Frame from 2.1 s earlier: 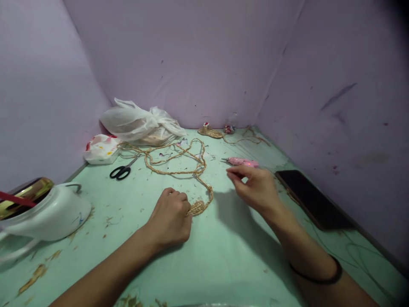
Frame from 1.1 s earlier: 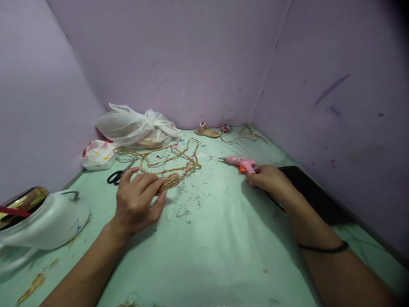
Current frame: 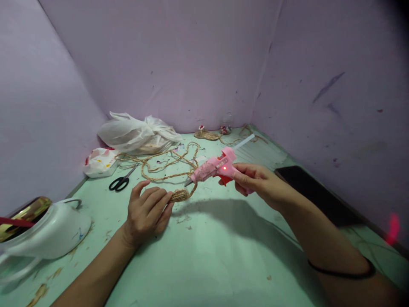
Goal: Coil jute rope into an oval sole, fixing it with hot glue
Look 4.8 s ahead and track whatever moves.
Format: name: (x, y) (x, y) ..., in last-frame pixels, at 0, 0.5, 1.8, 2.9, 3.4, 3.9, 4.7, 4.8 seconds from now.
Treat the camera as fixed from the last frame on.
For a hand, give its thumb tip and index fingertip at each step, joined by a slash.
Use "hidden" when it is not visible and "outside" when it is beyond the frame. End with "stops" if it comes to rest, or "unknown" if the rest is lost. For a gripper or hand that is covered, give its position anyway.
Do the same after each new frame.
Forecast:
pink hot glue gun: (220, 166) (226, 160) (223, 170) (222, 169) (220, 168) (243, 159) (246, 167) (246, 167)
coiled oval jute sole: (178, 196) (179, 196) (178, 197) (178, 196) (178, 197) (182, 203) (188, 219) (188, 219)
left hand: (170, 201)/(173, 197) (170, 202)/(175, 198) (169, 201)/(174, 197) (169, 200)/(174, 197) (171, 201)/(174, 197) (172, 209)/(179, 205) (178, 221)/(188, 220) (179, 221)/(188, 221)
right hand: (227, 173)/(223, 184) (231, 175)/(226, 177) (231, 182)/(229, 187) (232, 180)/(231, 185) (229, 179)/(227, 185) (243, 167)/(245, 175) (209, 216)/(205, 218) (210, 215)/(206, 219)

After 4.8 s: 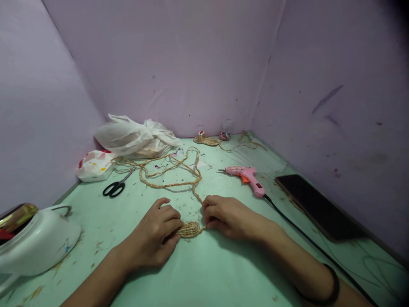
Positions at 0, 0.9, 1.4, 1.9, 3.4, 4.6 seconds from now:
coiled oval jute sole: (188, 229) (190, 231) (191, 230) (194, 231) (196, 220) (191, 220)
braided jute rope: (185, 183) (185, 186) (188, 185) (189, 188) (192, 191) (193, 192)
left hand: (177, 232)/(188, 231) (181, 230)/(186, 238) (182, 230)/(187, 237) (181, 230)/(192, 232) (192, 223)/(188, 224) (186, 235)/(183, 236)
right hand: (210, 225)/(206, 229) (207, 220)/(204, 225) (204, 218)/(200, 222) (204, 223)/(202, 228) (207, 232)/(203, 236) (199, 238)/(197, 232)

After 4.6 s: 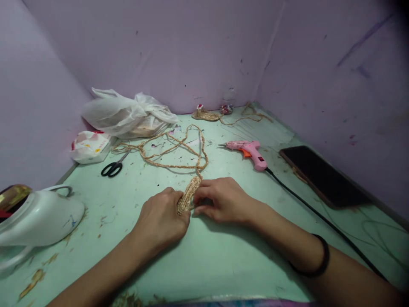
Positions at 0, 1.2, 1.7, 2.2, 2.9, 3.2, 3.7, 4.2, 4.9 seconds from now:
coiled oval jute sole: (189, 194) (148, 174) (148, 171) (155, 173) (188, 192) (186, 190) (182, 195) (179, 183) (185, 193)
braided jute rope: (189, 167) (174, 148) (181, 153) (183, 153) (186, 153) (186, 154) (184, 149) (183, 146) (195, 155)
left hand: (184, 209)/(182, 209) (139, 184)/(141, 185) (146, 176)/(143, 178) (151, 183)/(154, 177) (180, 207)/(184, 204) (180, 206)/(185, 203) (171, 211)/(178, 204) (172, 199)/(176, 194) (177, 207)/(178, 199)
right hand: (198, 210)/(195, 206) (197, 127)/(193, 131) (204, 137)/(195, 129) unknown

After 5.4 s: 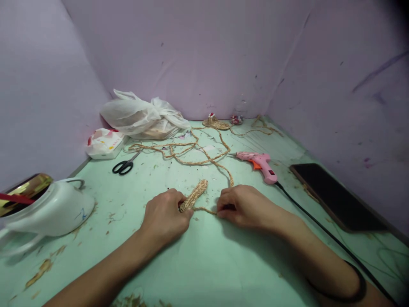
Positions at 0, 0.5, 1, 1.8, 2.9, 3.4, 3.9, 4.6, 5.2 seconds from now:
pink hot glue gun: (259, 161) (258, 160) (259, 172) (236, 201) (235, 199) (237, 196) (238, 193) (241, 187) (244, 185)
right hand: (222, 212)/(220, 215) (258, 171)/(263, 174) (255, 190)/(253, 188) (238, 217)/(232, 212) (236, 215)/(230, 210) (238, 213)/(235, 210) (238, 208)/(237, 207) (240, 202)/(235, 195) (242, 197)/(238, 192)

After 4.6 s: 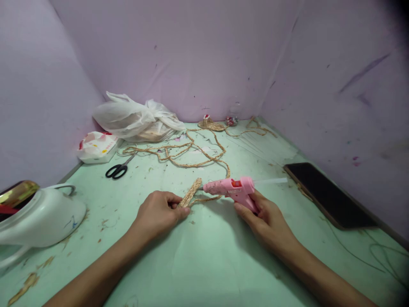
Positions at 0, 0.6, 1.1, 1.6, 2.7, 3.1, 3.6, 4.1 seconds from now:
pink hot glue gun: (236, 188) (239, 186) (250, 170) (250, 156) (253, 159) stops
coiled oval jute sole: (191, 194) (191, 193) (189, 197) (187, 202) (189, 210) (185, 221) (191, 223) (191, 223)
braided jute rope: (210, 160) (210, 160) (210, 160) (210, 160) (203, 166) (201, 168) (200, 168) (182, 168)
left hand: (187, 211)/(184, 211) (188, 210)/(184, 210) (183, 211)/(181, 210) (177, 216)/(177, 212) (178, 226)/(179, 211) (170, 249)/(177, 208) (178, 214)/(169, 218) (135, 181)/(140, 176)
right hand: (235, 204)/(231, 196) (237, 199)/(234, 193) (248, 181)/(250, 191) (246, 158)/(248, 159) (201, 207)/(204, 211) (200, 226)/(205, 228) (208, 235)/(213, 224) (192, 165)/(192, 172)

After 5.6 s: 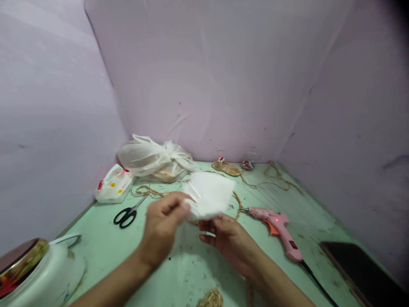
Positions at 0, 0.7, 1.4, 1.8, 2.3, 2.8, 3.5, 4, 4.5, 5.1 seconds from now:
coiled oval jute sole: (212, 299) (212, 299) (212, 299) (212, 299) outside outside outside outside outside outside
braided jute rope: (238, 205) (238, 205) (223, 234) (220, 232) (219, 236) (218, 238) (217, 236) (219, 234) stops
white paper tissue: (208, 194) (224, 207) (148, 208) (147, 224) (144, 234) stops
left hand: (186, 201)/(186, 209) (201, 207)/(205, 212) (134, 227)/(128, 225) (148, 242)/(145, 239) outside outside outside outside outside outside
right hand: (208, 219)/(206, 218) (207, 223)/(202, 216) outside outside outside outside outside outside outside outside

